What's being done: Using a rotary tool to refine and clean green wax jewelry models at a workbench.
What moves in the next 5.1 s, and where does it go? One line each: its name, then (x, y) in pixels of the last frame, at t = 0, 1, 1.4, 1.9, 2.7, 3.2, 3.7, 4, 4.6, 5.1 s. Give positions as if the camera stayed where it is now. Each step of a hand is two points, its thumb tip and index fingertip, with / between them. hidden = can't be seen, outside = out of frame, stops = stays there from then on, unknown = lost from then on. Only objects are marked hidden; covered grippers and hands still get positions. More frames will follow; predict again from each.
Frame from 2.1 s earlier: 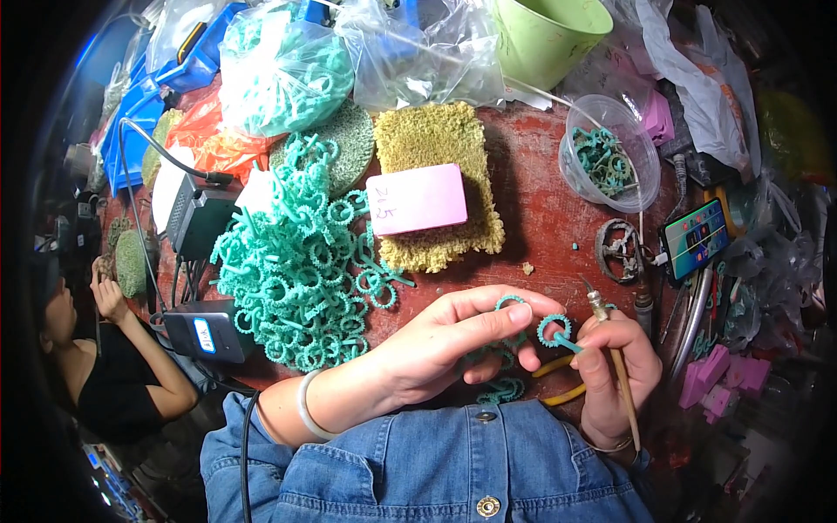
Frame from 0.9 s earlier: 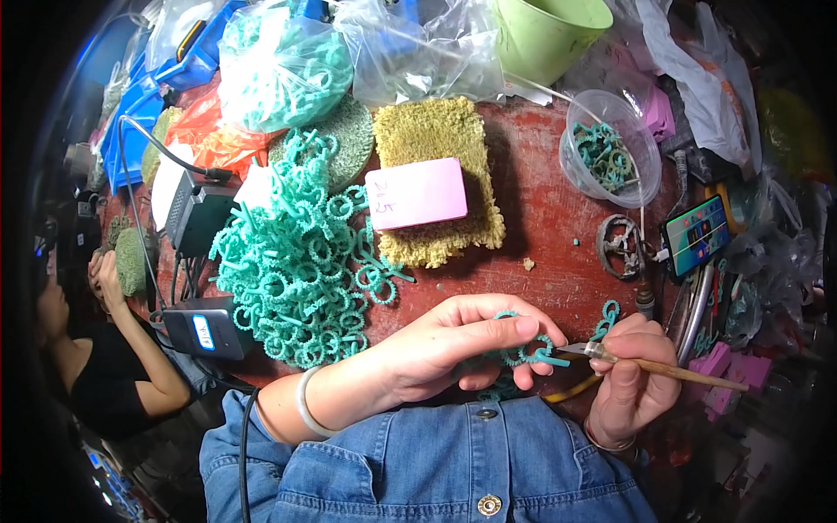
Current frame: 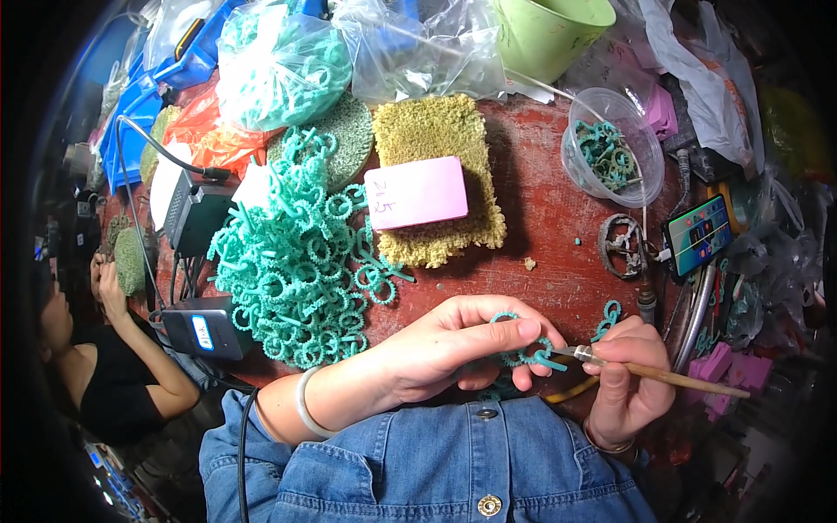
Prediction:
wooden-handled craft knife: (650, 373) (654, 355) (650, 386) (648, 390) (659, 380) (627, 386) stops
small bunch of green wax rings: (504, 340) (503, 336) (501, 340) (500, 340) (491, 335) (485, 332) stops
green wax ring with stem: (538, 352) (536, 353) (540, 355) (539, 355) (535, 334) (530, 324) (528, 317) (523, 310) stops
left hand: (529, 324)/(551, 344) (531, 326)/(553, 337) (533, 329)/(556, 342) (533, 326)/(557, 340) (516, 306)/(548, 315) (507, 289)/(539, 307) (504, 285)/(538, 294) (499, 276)/(531, 290) stops
right hand: (602, 363)/(604, 345) (615, 348)/(614, 334) (606, 378)/(607, 357) (604, 382)/(607, 358) (629, 377)/(624, 350) (581, 373)/(592, 339) (585, 374)/(597, 345) (574, 367)/(589, 340) stops

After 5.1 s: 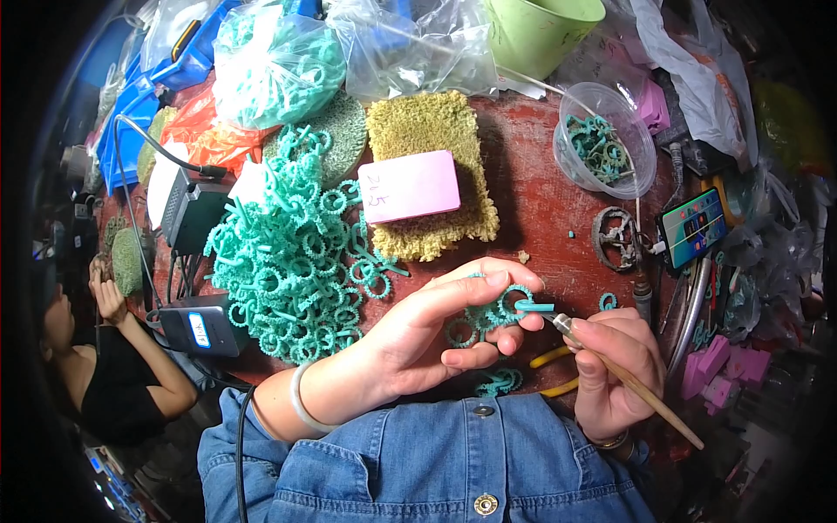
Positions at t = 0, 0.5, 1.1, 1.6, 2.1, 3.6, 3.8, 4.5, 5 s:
wooden-handled craft knife: (624, 375) (610, 383) (640, 371) (642, 368) (637, 381) (600, 357) (599, 360) (607, 358) (646, 366)
green wax ring with stem: (518, 302) (515, 301) (531, 329) (532, 332) (533, 333) (539, 331) (542, 329) (538, 319) (535, 320)
left hand: (493, 269)/(524, 282) (486, 273)/(525, 284) (510, 294)/(542, 315) (515, 299)/(542, 318) (517, 300)/(545, 318) (521, 307)/(547, 309) (519, 310)/(545, 309) (530, 354)/(542, 300) (530, 350)/(539, 298)
right hand: (566, 356)/(583, 327) (554, 356)/(571, 334) (590, 366)/(594, 338) (591, 361)/(594, 337) (583, 366)/(594, 342) (564, 340)/(582, 321) (557, 342)/(579, 327) (573, 340)/(589, 325) (627, 368)/(604, 335)

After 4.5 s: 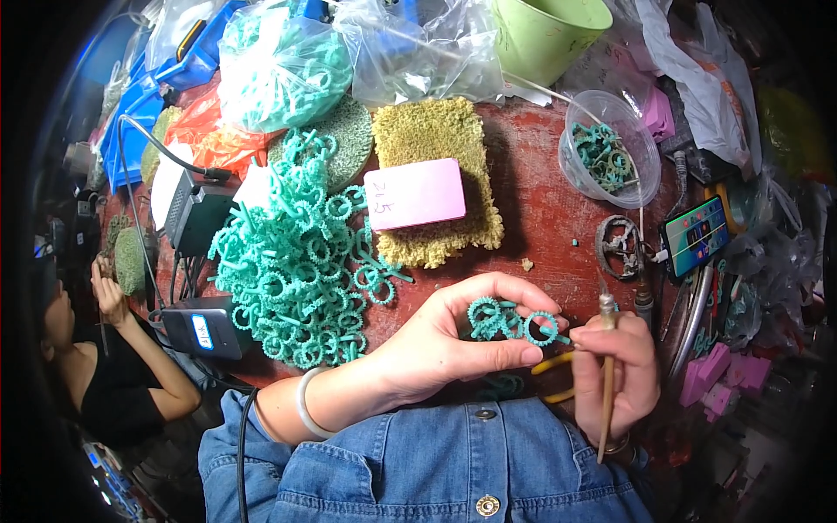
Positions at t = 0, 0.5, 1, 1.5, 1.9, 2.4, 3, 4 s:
wooden-handled craft knife: (609, 367) (647, 376) (642, 384) (655, 379) (658, 362) (648, 357) (620, 363) (560, 343)
small bunch of green wax rings: (494, 320) (493, 318) (493, 318) (492, 319) (321, 239) hidden hidden hidden
green wax ring with stem: (541, 328) (539, 328) (538, 328) (538, 327) (367, 210) hidden hidden hidden
green wax ring with stem: (609, 315) (609, 315) (609, 315) (609, 315) (609, 315) (611, 318) (612, 320) (526, 323)
right hand: (576, 349)/(592, 334) (628, 378)/(607, 345) (624, 383)/(609, 353) (640, 374)/(623, 344) (641, 348)/(624, 319) (620, 333)/(606, 303) (605, 343)/(622, 327) (543, 338)/(548, 321)

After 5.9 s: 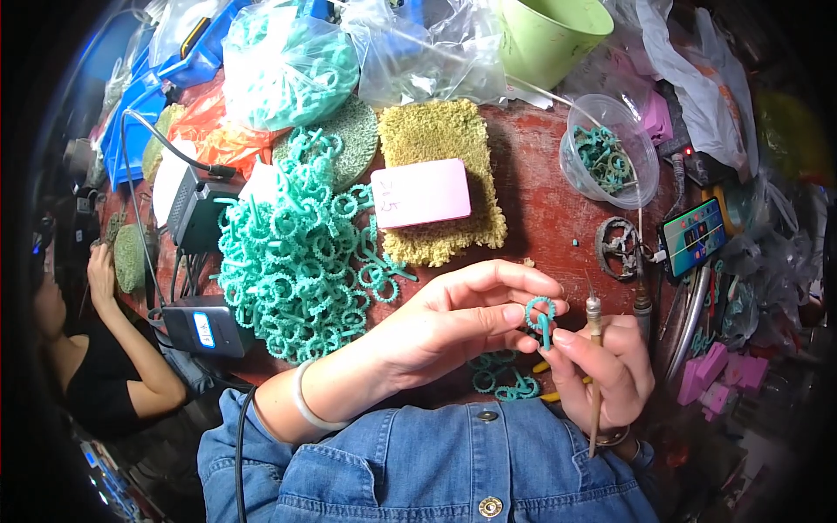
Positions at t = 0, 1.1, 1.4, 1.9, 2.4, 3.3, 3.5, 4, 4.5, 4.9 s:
wooden-handled craft knife: (596, 367) (613, 357) (611, 357) (609, 356) (629, 365) (648, 361) (647, 361) (626, 369) (629, 370) (622, 368)
soldering iron wax pen: (641, 299) (641, 299) (641, 299) (641, 299) (641, 299) (642, 298) (648, 302) (605, 340) (610, 340) (598, 340)
green wax ring with stem: (540, 314) (550, 316) (547, 316) (547, 316) (543, 314) (533, 297) (528, 288) (519, 277) (532, 298) (539, 310)
left hand: (519, 310)/(547, 284) (534, 350)/(556, 293) (536, 351)/(557, 291) unknown
right hand: (541, 350)/(560, 334) (570, 332)/(587, 318) (568, 333)/(583, 318) (567, 333)/(582, 317) (605, 355)/(603, 323) (640, 320)/(655, 315) (641, 320)/(655, 309) (592, 355)/(610, 327) (596, 354)/(616, 327) (584, 354)/(607, 326)

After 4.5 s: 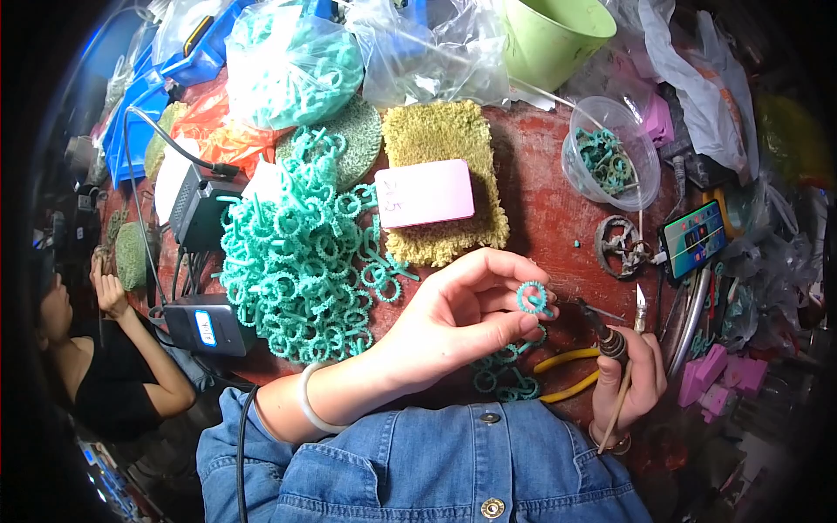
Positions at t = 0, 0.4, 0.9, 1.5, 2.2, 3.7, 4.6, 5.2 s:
soldering iron wax pen: (609, 340) (598, 340) (594, 339) (620, 339) (621, 337) (594, 333) (624, 327) (624, 326)
left hand: (524, 322)/(535, 275) (534, 339)/(542, 292) (532, 340)/(541, 295) (526, 319)/(548, 281) (524, 305)/(550, 279) (511, 310)/(517, 269) (523, 318)/(538, 270) (522, 310)/(548, 271)
right hand: (595, 354)/(616, 327) (584, 354)/(607, 326) (580, 354)/(603, 327) (604, 354)/(623, 323) (603, 349)/(623, 322) (585, 350)/(613, 329) (613, 346)/(633, 325) (614, 341)/(633, 325)

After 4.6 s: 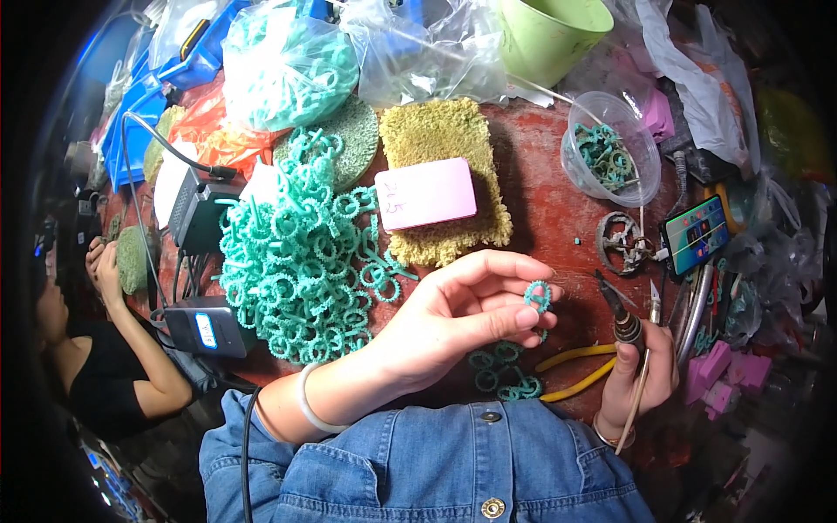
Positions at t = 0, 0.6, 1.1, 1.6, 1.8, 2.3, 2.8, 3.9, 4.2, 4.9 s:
wooden-handled craft knife: (643, 370) (644, 366) (643, 365) (652, 359) (667, 356) (655, 351) (610, 360) (612, 354) stops
soldering iron wax pen: (626, 326) (627, 324) (625, 323) (639, 300) (662, 297) (652, 295) (643, 294) stops
green wax ring with stem: (538, 297) (539, 297) (539, 297) (539, 300) (541, 303) (539, 298) (543, 303) (546, 314) stops
left hand: (524, 318)/(539, 268) (522, 309)/(548, 269) (521, 313)/(546, 270) (523, 317)/(547, 268) (523, 319)/(549, 272) (521, 310)/(547, 271) (523, 310)/(548, 278) (533, 347)/(560, 290) stops
right hand: (616, 345)/(636, 323) (616, 339)/(635, 323) (613, 338)/(633, 323) (633, 320)/(651, 315) (658, 316)/(672, 312) (647, 313)/(661, 307) (565, 332)/(587, 315) stops

